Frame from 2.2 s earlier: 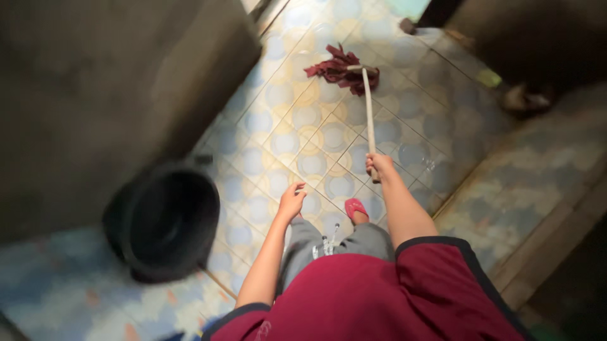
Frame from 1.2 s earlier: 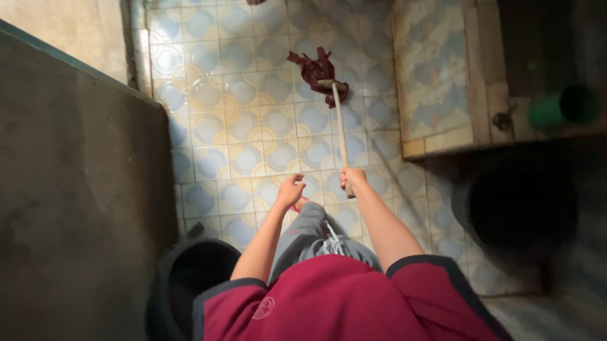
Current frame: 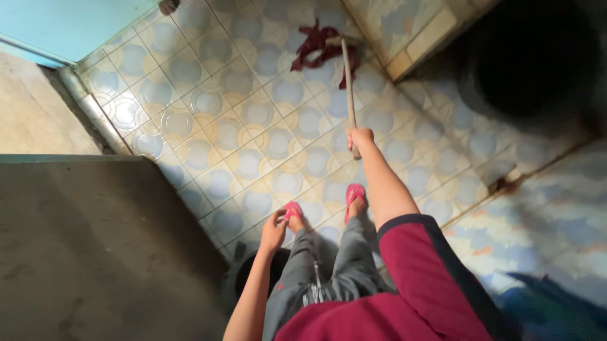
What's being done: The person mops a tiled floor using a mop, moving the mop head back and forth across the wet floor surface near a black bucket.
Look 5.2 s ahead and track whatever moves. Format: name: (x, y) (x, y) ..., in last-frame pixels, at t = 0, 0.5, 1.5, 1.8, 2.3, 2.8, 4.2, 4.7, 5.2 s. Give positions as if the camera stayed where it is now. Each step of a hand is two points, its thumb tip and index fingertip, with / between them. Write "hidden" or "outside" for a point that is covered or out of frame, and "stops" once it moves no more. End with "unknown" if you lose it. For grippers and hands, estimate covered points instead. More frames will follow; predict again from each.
mop with red cloth head and pale handle: (347, 64) (332, 124) (360, 137) (368, 136) (381, 115) (449, 136) (338, 128) (307, 72) (302, 41)
left hand: (287, 219)/(285, 210) (273, 208)/(274, 198) (316, 211)/(317, 202) (324, 219)/(324, 210) (328, 210)/(328, 202) (350, 201)/(352, 192) (303, 191)/(305, 182) (272, 194)/(271, 186) (283, 190)/(282, 182)
right hand: (345, 128)/(348, 133) (324, 205)/(325, 213) (353, 221)/(356, 227) (358, 210)/(358, 217) (373, 192)/(374, 197) (422, 202)/(421, 208) (334, 205)/(336, 208) (321, 140)/(323, 144) (324, 115)/(324, 120)

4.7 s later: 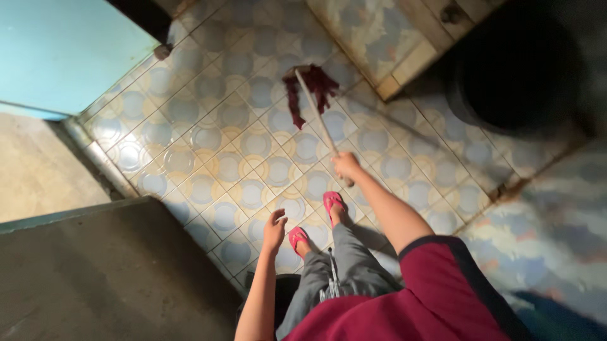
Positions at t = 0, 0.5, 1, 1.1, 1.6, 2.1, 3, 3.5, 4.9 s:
mop with red cloth head and pale handle: (307, 92) (299, 62) (322, 124) (318, 130) (285, 94) (258, 69) (268, 155) (227, 121) (338, 151)
left hand: (285, 217)/(284, 209) (296, 212)/(294, 203) (314, 209)/(313, 200) (315, 210)/(313, 201) (284, 227)/(281, 218) (286, 232)/(283, 223) (284, 244)/(280, 234) (275, 273)/(271, 265) (282, 239)/(284, 230)
right hand: (329, 157)/(330, 161) (328, 131)/(329, 137) (361, 209)/(362, 206) (362, 216)/(364, 210) (332, 164)/(334, 168) (301, 123)/(303, 129) (335, 231)/(340, 222) (269, 171)/(272, 175) (339, 212)/(338, 213)

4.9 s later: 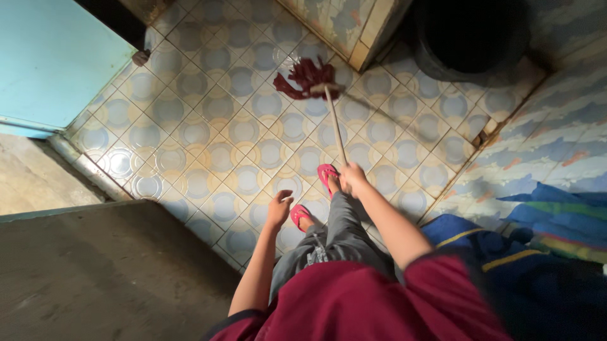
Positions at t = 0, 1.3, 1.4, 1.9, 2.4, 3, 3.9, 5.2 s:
mop with red cloth head and pale handle: (332, 108) (368, 113) (381, 114) (441, 106) (465, 86) (499, 95) (518, 109) (519, 105)
left hand: (291, 199)/(291, 191) (329, 188)/(329, 181) (334, 185)/(333, 179) (347, 181)/(345, 176) (356, 170)/(354, 164) (396, 167)/(393, 161) (405, 175)/(402, 168) (389, 179)/(387, 172)
right hand: (341, 167)/(340, 168) (360, 163)/(366, 167) (376, 163)/(383, 167) (419, 157)/(418, 161) (423, 138)/(422, 144) (447, 128)/(447, 133) (470, 156)/(470, 167) (470, 150)/(464, 157)

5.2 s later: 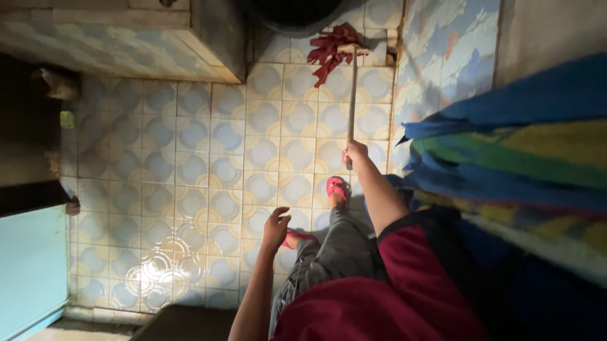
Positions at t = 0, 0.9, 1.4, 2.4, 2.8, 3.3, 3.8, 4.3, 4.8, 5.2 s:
mop with red cloth head and pale handle: (355, 72) (306, 152) (290, 130) (258, 227) (236, 279) (243, 272) (253, 301) outside outside outside
left hand: (288, 217)/(287, 209) (280, 238)/(280, 230) (253, 261)/(252, 253) (335, 253)/(334, 249) (319, 280)/(316, 275) (329, 269)/(329, 265) (335, 266)/(333, 264) (322, 308)/(319, 307) (285, 337)/(285, 335) outside
right hand: (347, 135)/(346, 145) (318, 222)/(318, 232) (298, 195)/(301, 206) (341, 269)/(340, 265) (323, 295)/(320, 291) (329, 287)/(324, 271) (328, 282)/(329, 275) (319, 327)/(317, 319) outside outside

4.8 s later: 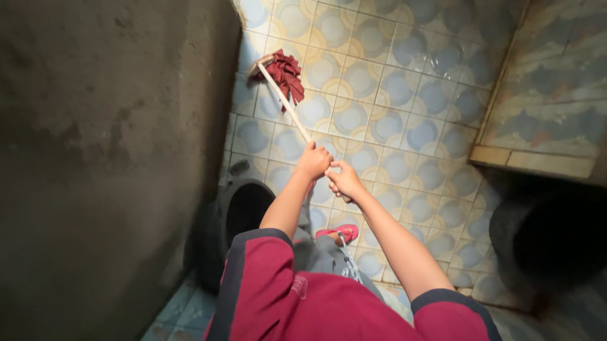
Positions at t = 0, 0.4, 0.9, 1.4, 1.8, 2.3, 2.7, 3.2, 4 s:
mop with red cloth head and pale handle: (273, 84) (273, 63) (348, 85) (432, 115) (400, 105) (314, 81) (305, 72) (418, 80) (429, 76)
left hand: (328, 163)/(326, 162) (321, 141)/(320, 138) (376, 175)/(378, 172) (421, 204)/(422, 202) (403, 197)/(404, 193) (340, 165)/(339, 161) (333, 156)/(335, 154) (407, 174)/(409, 172) (397, 171)/(403, 168)
right hand: (327, 172)/(329, 165) (318, 151)/(321, 145) (376, 184)/(378, 179) (428, 208)/(426, 205) (406, 197)/(406, 199) (335, 167)/(339, 165) (328, 167)/(333, 158) (407, 178)/(410, 176) (398, 169)/(400, 169)

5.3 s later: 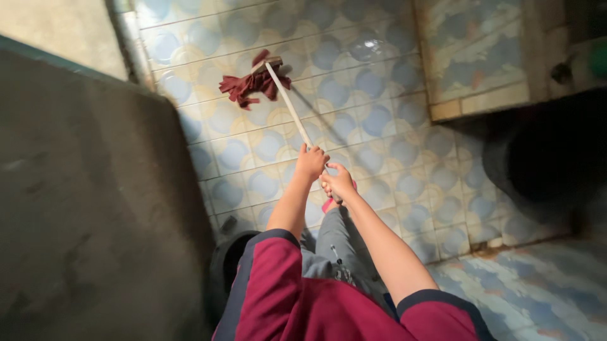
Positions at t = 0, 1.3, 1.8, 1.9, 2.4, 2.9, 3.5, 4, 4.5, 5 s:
mop with red cloth head and pale handle: (278, 83) (269, 51) (167, 43) (161, 39) (259, 13) (351, 30) (236, 17) (135, 36) (205, 8) (297, 29)
left hand: (323, 160)/(325, 160) (305, 137)/(307, 132) (229, 119)/(231, 113) (227, 118)/(228, 111) (297, 108)/(298, 105) (343, 126)/(348, 123) (274, 103)/(277, 100) (211, 102)/(214, 98) (264, 96)/(267, 92) (310, 114)/(315, 108)
right hand: (321, 175)/(327, 164) (298, 145)/(303, 138) (227, 131)/(232, 120) (225, 130)/(230, 119) (289, 115)/(297, 111) (339, 123)/(341, 122) (264, 111)/(269, 103) (213, 116)/(214, 104) (260, 106)/(265, 97) (303, 118)/(307, 118)

